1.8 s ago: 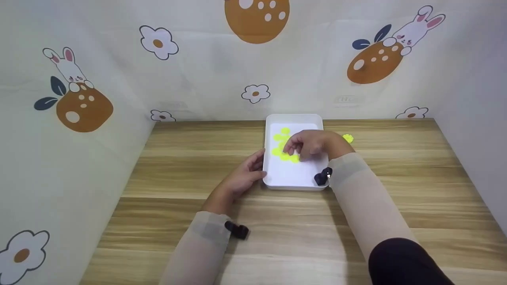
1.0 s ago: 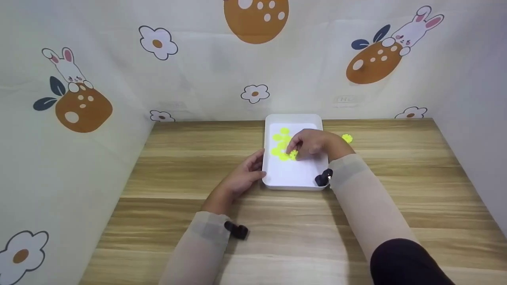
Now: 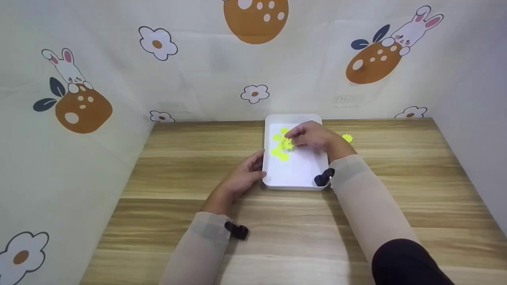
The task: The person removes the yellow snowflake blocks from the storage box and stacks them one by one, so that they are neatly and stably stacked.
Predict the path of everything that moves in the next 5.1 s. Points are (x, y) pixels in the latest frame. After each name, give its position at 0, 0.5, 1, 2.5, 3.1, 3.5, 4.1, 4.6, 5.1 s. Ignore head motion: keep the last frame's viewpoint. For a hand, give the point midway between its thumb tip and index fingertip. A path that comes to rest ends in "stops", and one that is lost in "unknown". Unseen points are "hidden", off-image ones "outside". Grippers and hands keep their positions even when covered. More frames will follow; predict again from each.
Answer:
yellow snowflake block: (288, 144) (290, 131) (310, 122) (350, 133) (348, 137) stops
right hand: (287, 143) (289, 129) (309, 121) (350, 131) (349, 136) (350, 136) (351, 134) (343, 125) (322, 124)

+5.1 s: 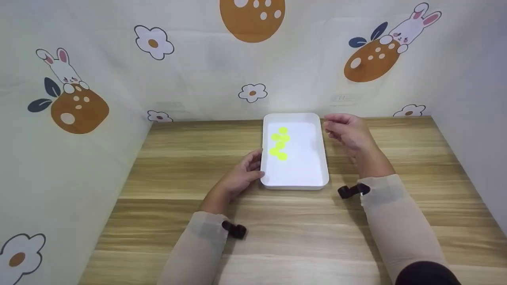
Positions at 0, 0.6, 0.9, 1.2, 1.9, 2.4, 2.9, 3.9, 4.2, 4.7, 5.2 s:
yellow snowflake block: (283, 130) (283, 130) (283, 130) (283, 130) (283, 130) (283, 130) (283, 131) (284, 129) (283, 129) (284, 122) (282, 114)
right hand: (321, 123) (300, 119) (289, 115) (281, 117) (280, 124) (281, 128) (280, 131) (281, 131) (282, 129) (282, 121) (281, 115)

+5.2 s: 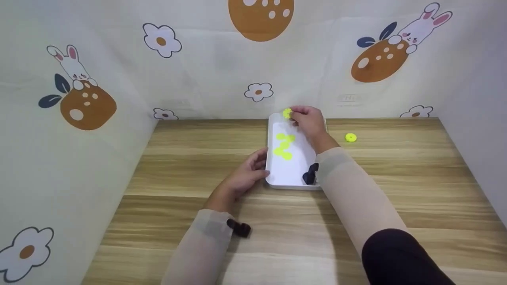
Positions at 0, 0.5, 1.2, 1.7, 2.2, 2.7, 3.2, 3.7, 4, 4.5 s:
yellow snowflake block: (288, 113) (290, 105) (316, 107) (337, 113) (351, 120) (356, 125) (354, 131) (353, 134) stops
right hand: (287, 114) (290, 105) (315, 107) (337, 113) (352, 119) (356, 125) (355, 129) (354, 134) stops

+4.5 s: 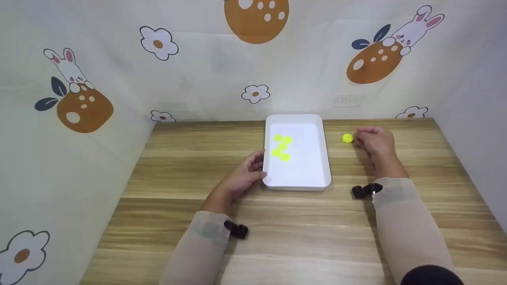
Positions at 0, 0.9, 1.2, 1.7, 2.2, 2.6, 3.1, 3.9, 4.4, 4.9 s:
right hand: (352, 134) (341, 123) (331, 123) (319, 126) (303, 119) (289, 115) (284, 119) (282, 135) (284, 141) (284, 141)

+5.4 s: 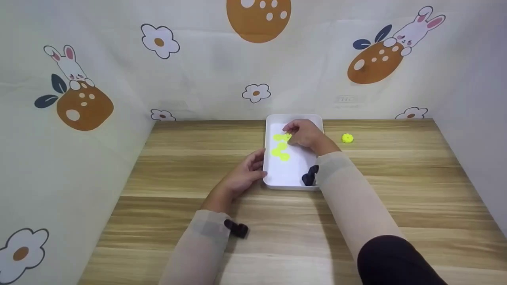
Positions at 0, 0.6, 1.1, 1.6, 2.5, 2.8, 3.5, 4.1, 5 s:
yellow snowflake block: (287, 138) (288, 135) (287, 133) (287, 128) (288, 110) (298, 107) (331, 111) (345, 119) (352, 132)
right hand: (284, 140) (284, 139) (283, 137) (283, 129) (286, 111) (296, 107) (330, 111) (344, 119) (352, 132)

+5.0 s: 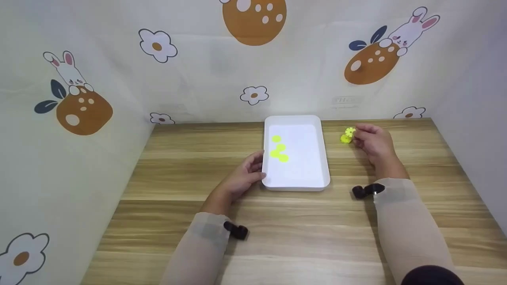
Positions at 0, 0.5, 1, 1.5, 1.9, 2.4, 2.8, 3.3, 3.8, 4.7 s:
right hand: (350, 132) (350, 135) (350, 136) (351, 137) (351, 136) (352, 132) (340, 127) (326, 126) (302, 127) (276, 119)

